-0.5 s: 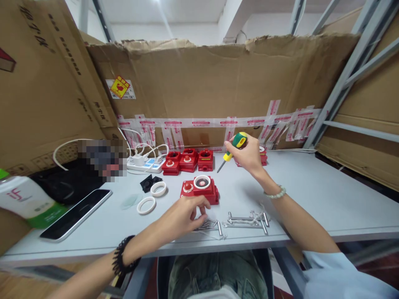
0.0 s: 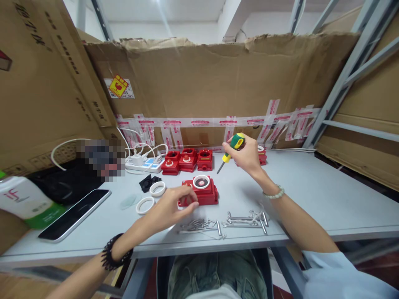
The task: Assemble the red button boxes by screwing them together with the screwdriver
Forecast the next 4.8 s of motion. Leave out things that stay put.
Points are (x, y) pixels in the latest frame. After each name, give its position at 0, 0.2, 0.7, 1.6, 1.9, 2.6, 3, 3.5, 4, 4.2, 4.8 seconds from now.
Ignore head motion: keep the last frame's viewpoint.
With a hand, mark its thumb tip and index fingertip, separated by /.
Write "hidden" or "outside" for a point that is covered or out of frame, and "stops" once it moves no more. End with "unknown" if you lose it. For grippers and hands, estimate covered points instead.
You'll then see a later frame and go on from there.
green and yellow screwdriver: (231, 150) (231, 148) (212, 165) (210, 170) (208, 171) (206, 172) (208, 171) stops
red button box cover: (199, 189) (197, 188) (221, 189) (217, 191) stops
red button box base: (202, 199) (200, 199) (224, 200) stops
white plastic ring: (201, 181) (201, 181) (226, 183) hidden hidden (225, 184) (224, 185) hidden hidden hidden hidden
left hand: (197, 202)/(196, 201) (191, 199)/(190, 177) (222, 203)/(220, 184) (221, 202)/(220, 185) (221, 203)/(220, 186) (221, 203)/(221, 189) (220, 202)/(220, 188) (218, 200)/(217, 182) (212, 190)/(213, 190) (214, 190)/(208, 191) (214, 192)/(209, 188)
right hand: (225, 143)/(230, 144) (226, 141)/(231, 137) (204, 159)/(207, 152) (203, 164)/(205, 158) (199, 165)/(203, 159) (197, 172)/(196, 161) (200, 171)/(197, 138) (202, 167)/(200, 142) (206, 166)/(201, 148) (200, 170)/(198, 152) (201, 170)/(198, 154)

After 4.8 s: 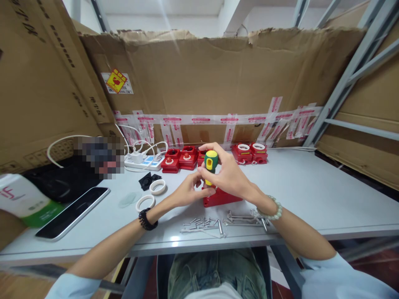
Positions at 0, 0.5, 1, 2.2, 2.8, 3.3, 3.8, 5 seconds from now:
green and yellow screwdriver: (210, 168) (211, 168) (209, 166) (225, 152) (215, 150) (210, 156) (207, 156) (204, 157)
left hand: (216, 191)/(210, 187) (214, 189)/(210, 189) (215, 190)/(209, 189) (216, 225)/(218, 223) (210, 199)/(208, 173) (213, 200)/(209, 186) (214, 200)/(207, 189) (214, 201)/(206, 188)
right hand: (202, 168)/(200, 152) (200, 167)/(200, 152) (200, 167)/(201, 153) (215, 149)/(221, 138) (207, 149)/(213, 140) (203, 154)/(209, 145) (199, 150)/(204, 146) (200, 154)/(198, 149)

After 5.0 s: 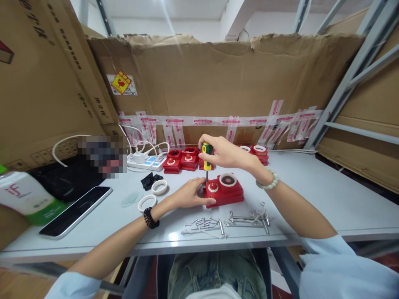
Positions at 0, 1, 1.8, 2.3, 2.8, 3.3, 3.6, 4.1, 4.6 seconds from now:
green and yellow screwdriver: (207, 159) (207, 158) (210, 158) (213, 155) (232, 148) (238, 149) (246, 146) (229, 171) (229, 172)
silver screw: hidden hidden hidden (207, 179) (201, 192) (195, 207) (190, 218) (190, 218) (181, 225)
left hand: (216, 202)/(208, 189) (214, 176)/(207, 175) (213, 177)/(208, 174) (208, 179)/(207, 180) (204, 217)/(204, 217) (214, 202)/(211, 197) (226, 200)/(222, 174) (211, 202)/(211, 180) (175, 227)/(177, 227)
right hand: (204, 155)/(201, 151) (199, 157)/(203, 147) (201, 155)/(205, 147) (201, 152)/(209, 147) (222, 140)/(229, 138) (230, 140)/(235, 139) (237, 144)/(239, 144) (221, 191)/(216, 171) (221, 191)/(217, 172)

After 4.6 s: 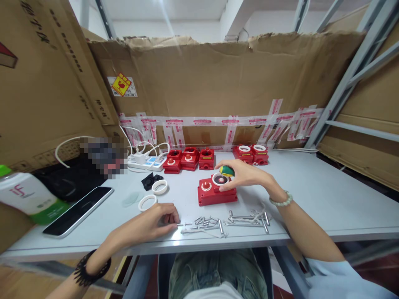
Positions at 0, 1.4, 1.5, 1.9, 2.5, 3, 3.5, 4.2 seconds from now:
green and yellow screwdriver: (228, 171) (243, 153) (248, 147) (256, 144) (250, 146) stops
red button box cover: (217, 187) (220, 160) (226, 154) (234, 151) (230, 151) stops
white plastic ring: (221, 179) (230, 154) (233, 147) (240, 142) (236, 144) stops
black module with red center: (221, 179) (221, 179) (221, 179) (221, 180) (178, 172) (135, 186) (145, 182) (149, 187)
left hand: (174, 226)/(176, 226) (209, 170)/(203, 156) (214, 175)/(212, 164) (226, 188)/(226, 176) (182, 176)/(181, 169) (144, 190)/(141, 184) (150, 186)/(145, 178) (138, 185)/(139, 183)
right hand: (220, 190)/(216, 171) (228, 166)/(230, 153) (231, 158)/(235, 147) (237, 149)/(244, 141) (234, 152)/(240, 144) stops

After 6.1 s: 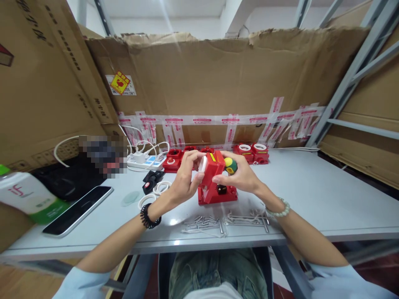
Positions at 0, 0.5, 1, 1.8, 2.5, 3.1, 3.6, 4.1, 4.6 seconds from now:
green and yellow screwdriver: (230, 165) (219, 182) (223, 170) (227, 167) (229, 168) (228, 169) (237, 162) (247, 155) (232, 171)
red button box cover: (212, 168) (207, 163) (210, 165) (214, 161) (214, 164) (214, 164) (216, 161) (217, 181) (217, 184)
white plastic ring: (203, 165) (196, 169) (202, 164) (205, 161) (203, 163) (154, 193) (147, 198) stops
left hand: (203, 173)/(206, 155) (199, 153)/(198, 173) (199, 160)/(202, 156) (208, 175)/(208, 149) (203, 167)/(203, 162) (158, 199)/(156, 188) (205, 184)/(203, 153) (213, 196)/(217, 168) (214, 199)/(218, 170)
right hand: (210, 181)/(209, 160) (220, 169)/(197, 168) (215, 175)/(210, 152) (215, 172)/(213, 148) (214, 178)/(213, 149) (216, 175)/(214, 150) (216, 177)/(222, 147) (229, 161)/(232, 147) (229, 190)/(221, 164)

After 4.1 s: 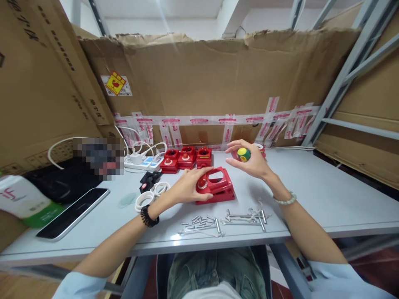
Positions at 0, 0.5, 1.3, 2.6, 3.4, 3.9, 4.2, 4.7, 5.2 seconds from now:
green and yellow screwdriver: (244, 154) (230, 170) (229, 155) (255, 161) (235, 162) (234, 170) (234, 171) (229, 169) (231, 164)
red button box cover: (213, 180) (214, 183) (222, 157) (217, 152) stops
red button box base: (215, 195) (216, 195) (224, 167) (218, 161) stops
red button box with white ring: (241, 152) (241, 152) (241, 152) (242, 167) (202, 184) (197, 173) (197, 172) (193, 168) (194, 167)
left hand: (210, 195)/(214, 168) (212, 199)/(216, 170) (208, 193)/(210, 173) (207, 195)/(210, 178) (204, 199)/(210, 168) (200, 185)/(204, 157) (201, 184)/(205, 158) (199, 183)/(201, 155) (200, 182)/(200, 154)
right hand: (226, 160)/(228, 147) (226, 190)/(219, 163) (221, 164)/(231, 152) (250, 168)/(255, 157) (218, 170)/(221, 165) (220, 175)/(223, 179) (223, 175)/(224, 179) (223, 174)/(224, 174) (218, 167)/(223, 172)

